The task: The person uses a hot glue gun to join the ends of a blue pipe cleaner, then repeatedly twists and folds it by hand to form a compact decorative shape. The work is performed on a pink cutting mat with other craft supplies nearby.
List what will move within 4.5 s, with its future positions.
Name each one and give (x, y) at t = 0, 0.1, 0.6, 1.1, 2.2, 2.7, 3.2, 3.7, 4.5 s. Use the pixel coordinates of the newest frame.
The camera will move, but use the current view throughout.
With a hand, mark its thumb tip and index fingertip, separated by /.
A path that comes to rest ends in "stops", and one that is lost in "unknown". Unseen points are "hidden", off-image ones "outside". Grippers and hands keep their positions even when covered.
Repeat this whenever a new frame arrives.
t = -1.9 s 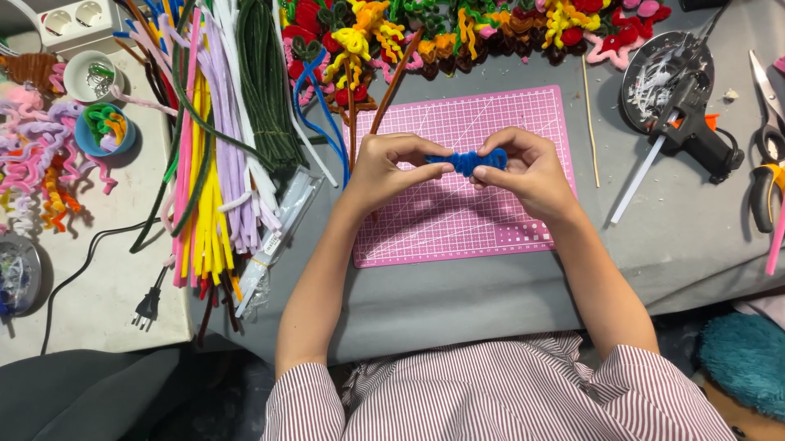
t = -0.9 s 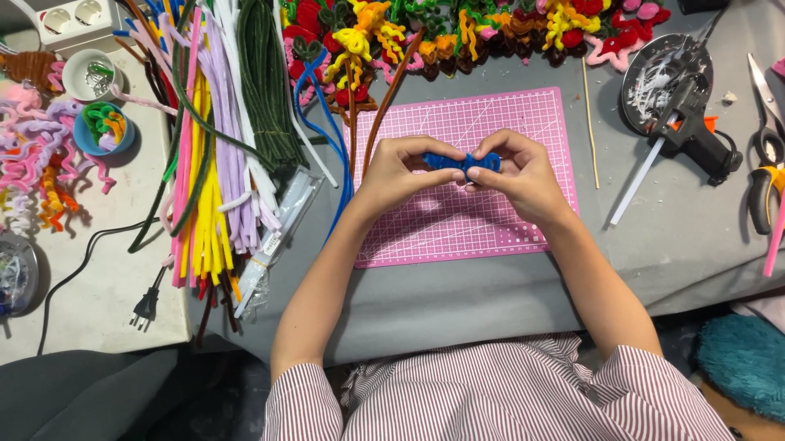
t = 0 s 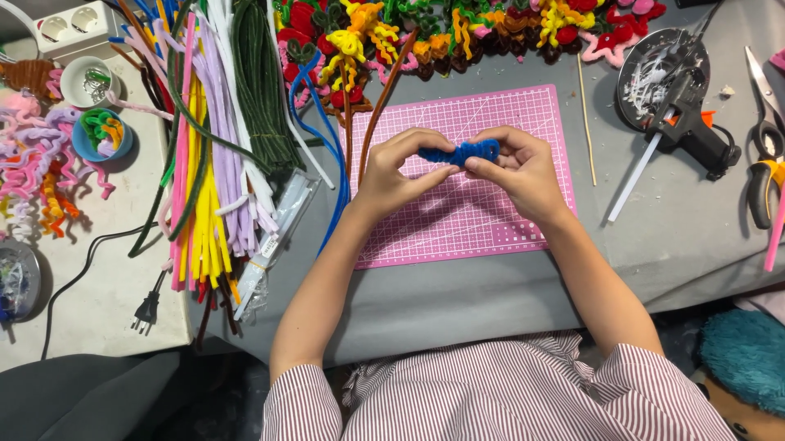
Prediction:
coiled blue pipe cleaner piece: (464, 153) (464, 154) (455, 153) (459, 164) (463, 172) (458, 164) (458, 165) (460, 166) (468, 165)
right hand: (468, 162)/(473, 139) (466, 163)/(469, 140) (465, 167)/(468, 148) (470, 172)/(473, 158) (472, 183)/(488, 175) (462, 178)/(469, 158) (461, 177)/(468, 154) (465, 174)/(478, 162) (456, 175)/(466, 162)

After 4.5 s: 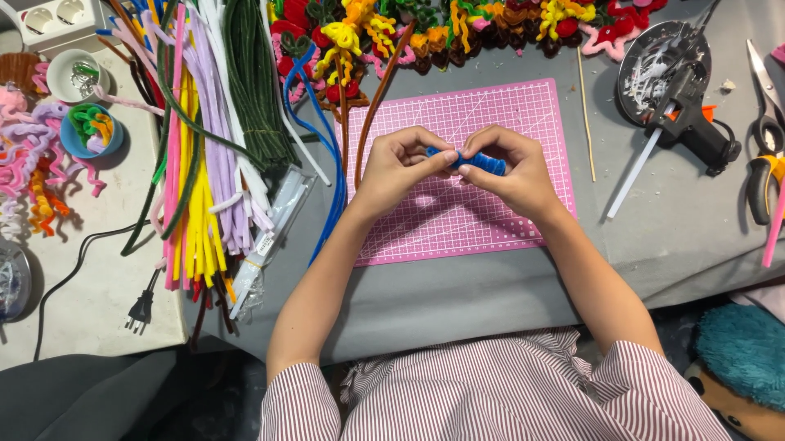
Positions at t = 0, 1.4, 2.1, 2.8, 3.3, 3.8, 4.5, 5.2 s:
coiled blue pipe cleaner piece: (467, 160) (462, 137) (463, 144) (454, 154) (449, 154) (439, 162) (452, 169) (456, 187)
left hand: (454, 155)/(455, 144) (455, 156)/(454, 126) (451, 155)/(451, 137) (459, 164)/(460, 145) (455, 159)/(457, 143) (462, 161)/(456, 152) (462, 168)/(460, 161) (466, 182)/(465, 176)
right hand: (456, 171)/(466, 158) (484, 141)/(481, 107) (481, 147)/(476, 120) (471, 156)/(469, 132) (461, 164)/(461, 135) (460, 160)/(455, 149) (464, 170)/(465, 158) (466, 187)/(478, 180)

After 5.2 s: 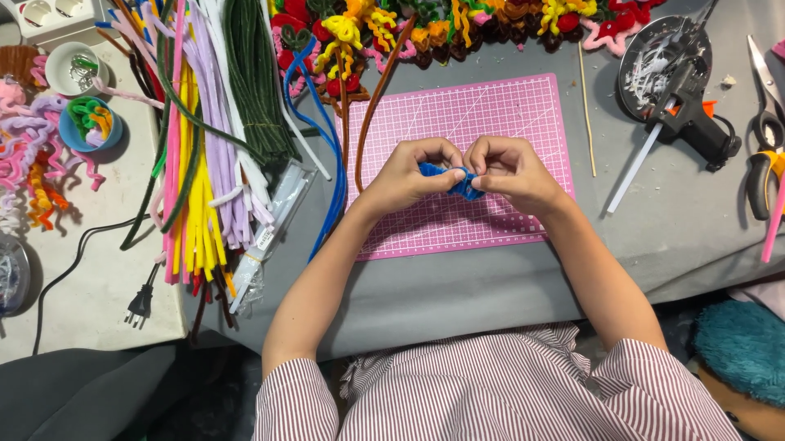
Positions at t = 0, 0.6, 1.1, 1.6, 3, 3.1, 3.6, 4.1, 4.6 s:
coiled blue pipe cleaner piece: (456, 181) (456, 168) (458, 163) (454, 161) (459, 145) (460, 146) (458, 146) (450, 134) (456, 140)
left hand: (467, 176)/(466, 170) (460, 157)/(460, 151) (452, 151)/(458, 143) (468, 178)/(469, 140) (460, 156)/(463, 132) (461, 155)/(464, 131) (461, 154)/(459, 127) (450, 140)/(441, 110) (451, 134)/(449, 124)
right hand: (467, 182)/(478, 175) (464, 169)/(470, 156) (465, 162)/(468, 151) (470, 154)/(466, 143) (473, 150)/(466, 132) (472, 148)/(466, 133) (470, 148)/(466, 136) (474, 140)/(471, 118) (467, 142)/(470, 126)

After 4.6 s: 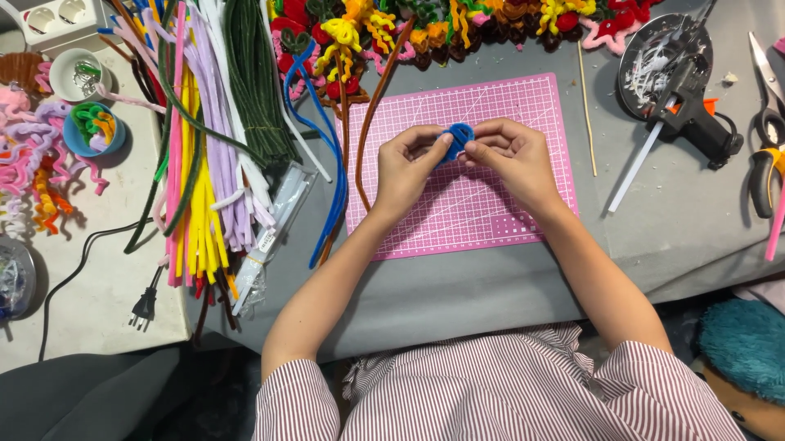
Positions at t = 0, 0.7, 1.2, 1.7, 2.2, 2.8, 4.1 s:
coiled blue pipe cleaner piece: (455, 141) (448, 145) (446, 143) (445, 147) (448, 143) (447, 140) (459, 157)
right hand: (466, 143)/(468, 128) (460, 147)/(461, 136) (451, 153)/(455, 120) (451, 150)/(451, 130) (452, 148)/(452, 124) (454, 144)/(455, 118) (480, 139)/(487, 126)

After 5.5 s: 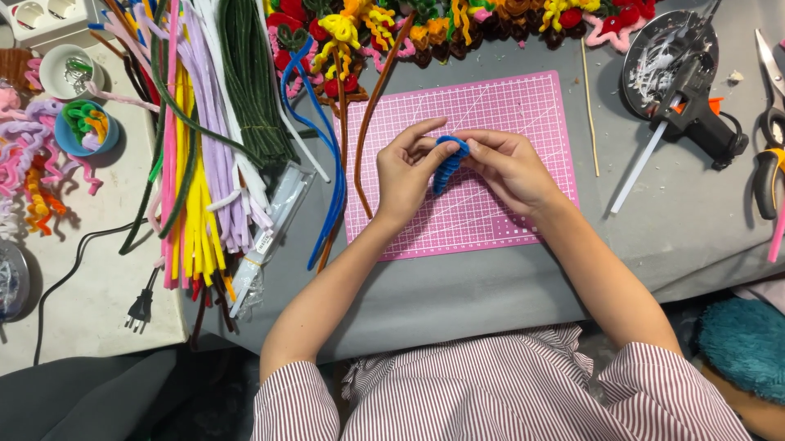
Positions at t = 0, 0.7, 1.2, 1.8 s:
coiled blue pipe cleaner piece: (449, 162) (463, 159) (459, 160) (455, 142)
left hand: (456, 142)/(443, 119) (454, 138)/(454, 135) (449, 133)/(455, 132) (461, 149)/(464, 148)
right hand: (468, 144)/(454, 135) (463, 132)/(456, 131) (466, 129)/(459, 132) (461, 144)/(461, 114)

